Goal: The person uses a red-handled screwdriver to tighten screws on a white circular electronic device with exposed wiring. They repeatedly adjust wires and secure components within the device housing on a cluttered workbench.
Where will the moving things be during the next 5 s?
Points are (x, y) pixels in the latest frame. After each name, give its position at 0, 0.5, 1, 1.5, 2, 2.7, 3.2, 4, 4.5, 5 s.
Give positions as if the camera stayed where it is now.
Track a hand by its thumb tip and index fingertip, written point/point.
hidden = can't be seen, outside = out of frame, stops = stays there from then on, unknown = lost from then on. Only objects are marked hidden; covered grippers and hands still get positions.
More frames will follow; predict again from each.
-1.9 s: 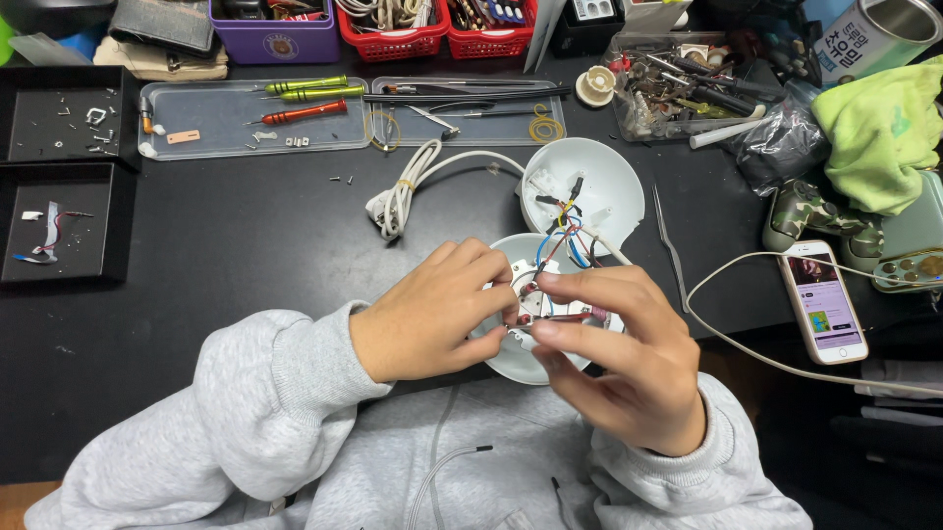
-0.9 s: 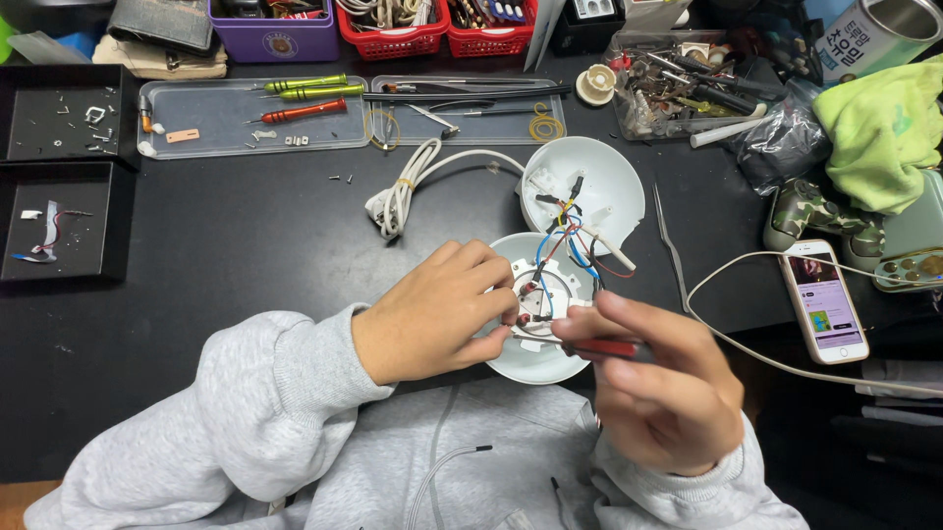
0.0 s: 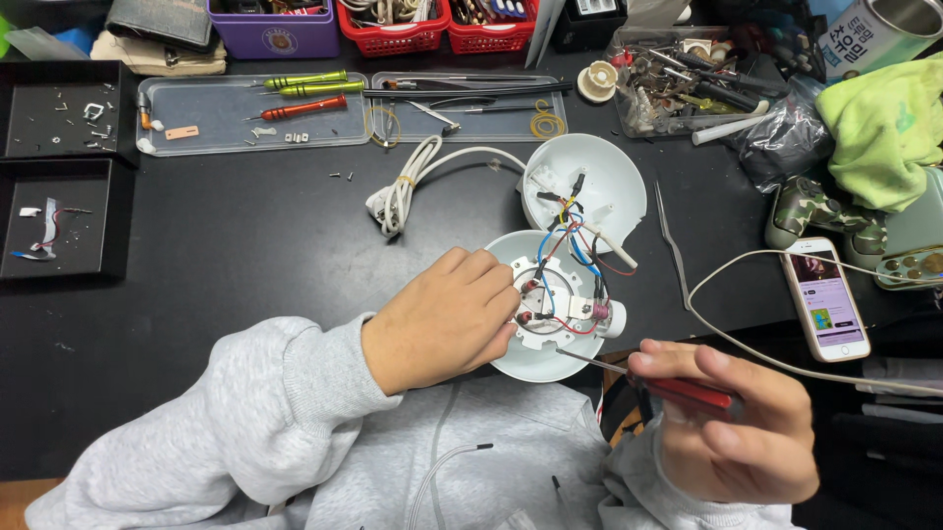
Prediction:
red-handled screwdriver: (660, 386) (669, 381) (664, 374) (659, 371) (657, 364) stops
left hand: (513, 328)/(495, 310) (469, 227)/(435, 228) (326, 148)/(337, 145) (335, 160)/(343, 160) (337, 163)/(346, 160) (368, 175)/(344, 176) (337, 187)/(353, 194) (342, 190)/(350, 193) (343, 184)/(350, 189) (352, 181)/(346, 189)
right hand: (670, 410)/(712, 429) (690, 401)/(730, 425) (690, 387)/(726, 418) (675, 391)/(710, 410) (681, 374)/(711, 399) (688, 372)/(711, 401) (682, 374)/(706, 402) (680, 370)/(703, 400) (676, 368)/(701, 399) (671, 378)/(697, 396)

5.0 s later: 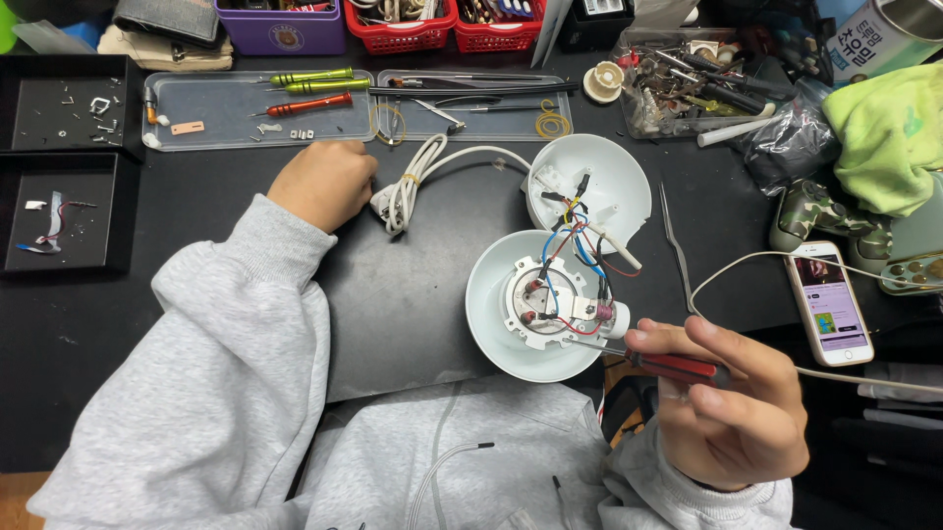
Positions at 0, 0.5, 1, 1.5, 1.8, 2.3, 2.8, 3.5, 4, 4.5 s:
left hand: (356, 178)/(349, 185) (353, 180)/(351, 187) (355, 178)/(349, 181) (350, 177)/(350, 183) (350, 178)/(357, 180) (346, 180)/(358, 181) (359, 176)/(372, 178) (345, 186)/(363, 195) (346, 181)/(358, 188) (360, 179)/(356, 186)

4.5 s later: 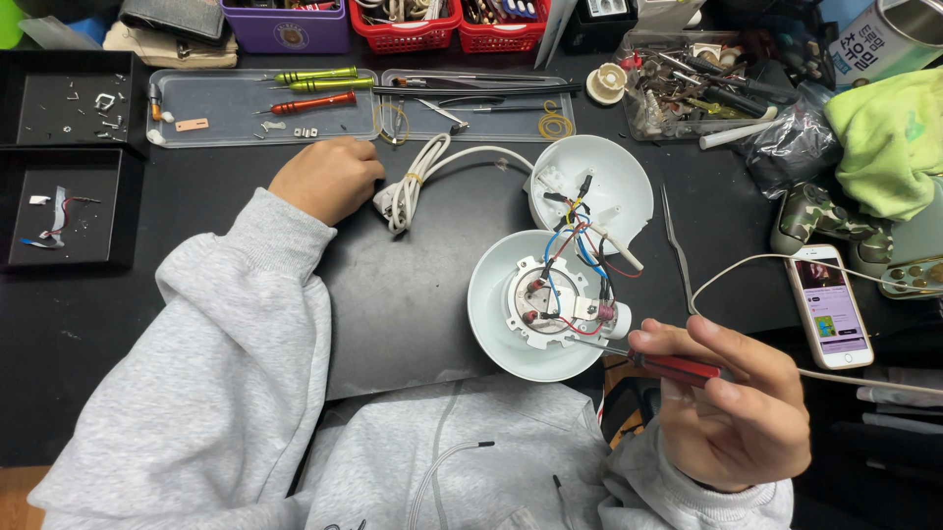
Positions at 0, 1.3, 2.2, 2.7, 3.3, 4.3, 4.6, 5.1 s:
red-handled screwdriver: (657, 364) (648, 358) (651, 359) (653, 359) (654, 359) (659, 354) (659, 355) (670, 327)
left hand: (364, 177)/(360, 184) (356, 134)/(363, 133) (358, 124)/(375, 106) (364, 125)/(381, 97) (345, 133)/(373, 103) (431, 243)/(457, 220) (467, 303)/(487, 268) (474, 314)/(487, 286)
right hand: (674, 369)/(718, 390) (666, 363)/(706, 382) (670, 364)/(708, 385) (671, 365)/(710, 383) (672, 363)/(713, 385) (672, 370)/(724, 375) (666, 368)/(728, 374) (672, 335)/(754, 329)

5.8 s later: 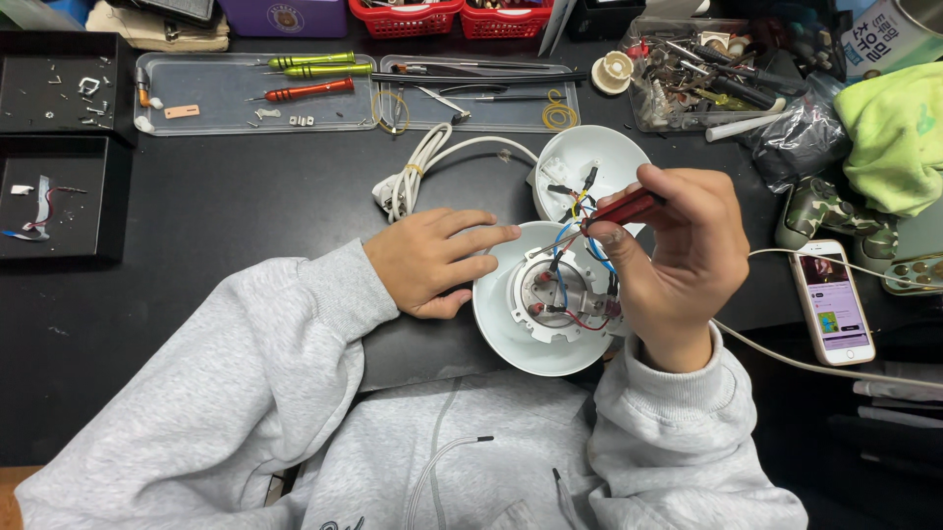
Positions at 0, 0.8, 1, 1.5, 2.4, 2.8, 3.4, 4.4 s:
red-handled screwdriver: (607, 215) (601, 217) (597, 218) (580, 225) (579, 220) (579, 221) (583, 213) (587, 213)
left hand: (468, 289)/(488, 264) (468, 289)/(487, 266) (468, 289)/(487, 266) (468, 287)/(487, 265) (468, 287)/(487, 265) (469, 286)/(518, 267) (468, 295)/(522, 280) (470, 289)/(523, 280)
right hand: (600, 220)/(650, 174) (596, 220)/(640, 177) (589, 222)/(632, 182) (583, 225)/(600, 193) (590, 228)/(601, 167) (582, 224)/(592, 189) (576, 216)/(605, 169) (598, 216)/(602, 167)

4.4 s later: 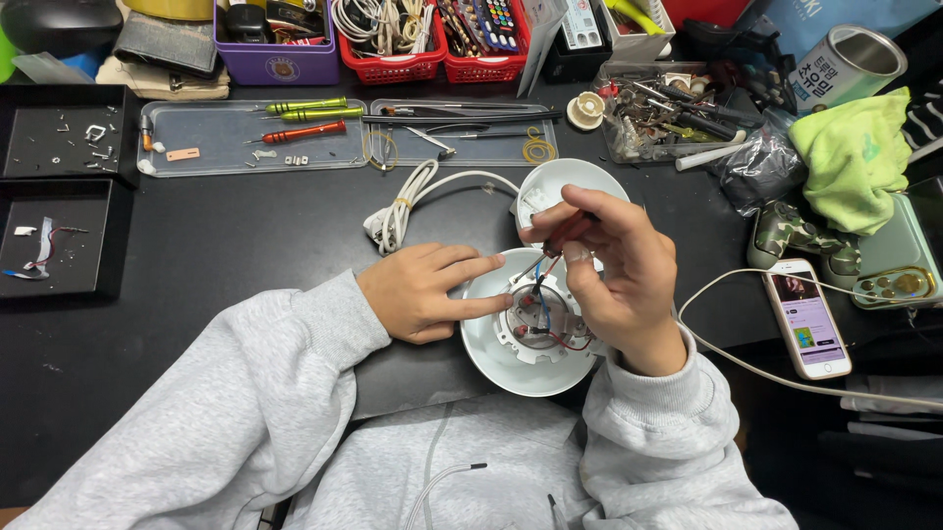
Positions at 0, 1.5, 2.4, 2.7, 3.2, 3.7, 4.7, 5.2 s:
left hand: (458, 314)/(508, 304) (469, 307)/(513, 303) (469, 304)/(511, 303) (469, 306)/(511, 303) (466, 302)/(514, 303) (463, 295)/(513, 300) (460, 292)/(513, 300) (462, 288)/(514, 300)
right hand: (571, 241)/(571, 197) (575, 249)/(556, 213) (568, 246)/(566, 190) (545, 258)/(553, 220) (555, 250)/(565, 195) (552, 247)/(558, 209) (562, 253)/(575, 198) (558, 258)/(567, 214)

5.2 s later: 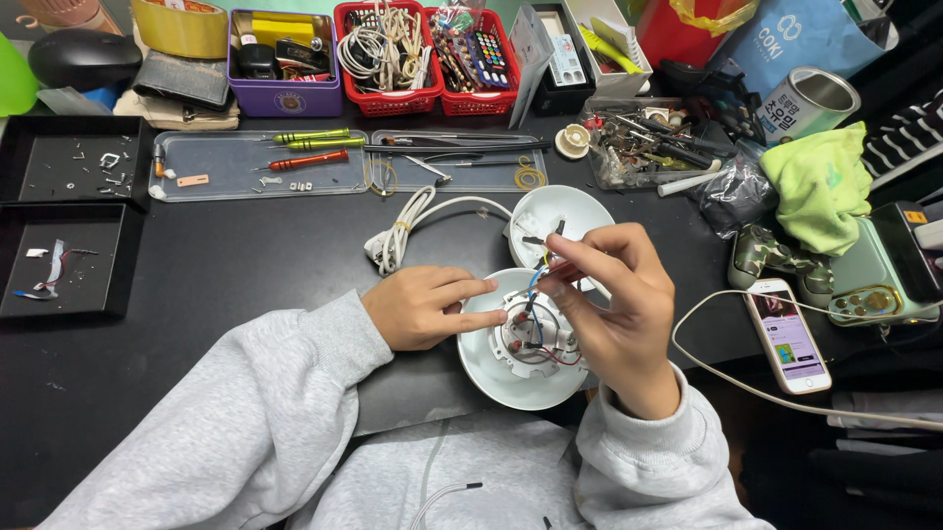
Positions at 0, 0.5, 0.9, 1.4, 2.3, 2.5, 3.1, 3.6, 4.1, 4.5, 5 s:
red-handled screwdriver: (554, 272) (558, 267) (555, 272) (557, 270) (570, 274) (563, 277) (563, 288) (649, 351) (686, 392) (646, 362) (632, 359)
left hand: (460, 304)/(508, 316) (463, 302)/(507, 316) (464, 305)/(507, 317) (467, 313)/(504, 314) (500, 300)/(512, 296) (504, 300)/(511, 297) (505, 298)/(513, 298) (506, 299)/(502, 293) (486, 291)/(503, 294) (493, 293)/(510, 292) (501, 294)/(514, 292)
right hand: (549, 275)/(556, 234) (572, 266)/(573, 212) (546, 272)/(552, 234) (569, 270)/(563, 223) (579, 276)/(570, 243) (558, 280)/(567, 249) (586, 288)/(571, 262) (680, 386)/(688, 371) (709, 421)/(737, 424) (659, 377)/(663, 376) (644, 373)/(645, 372)

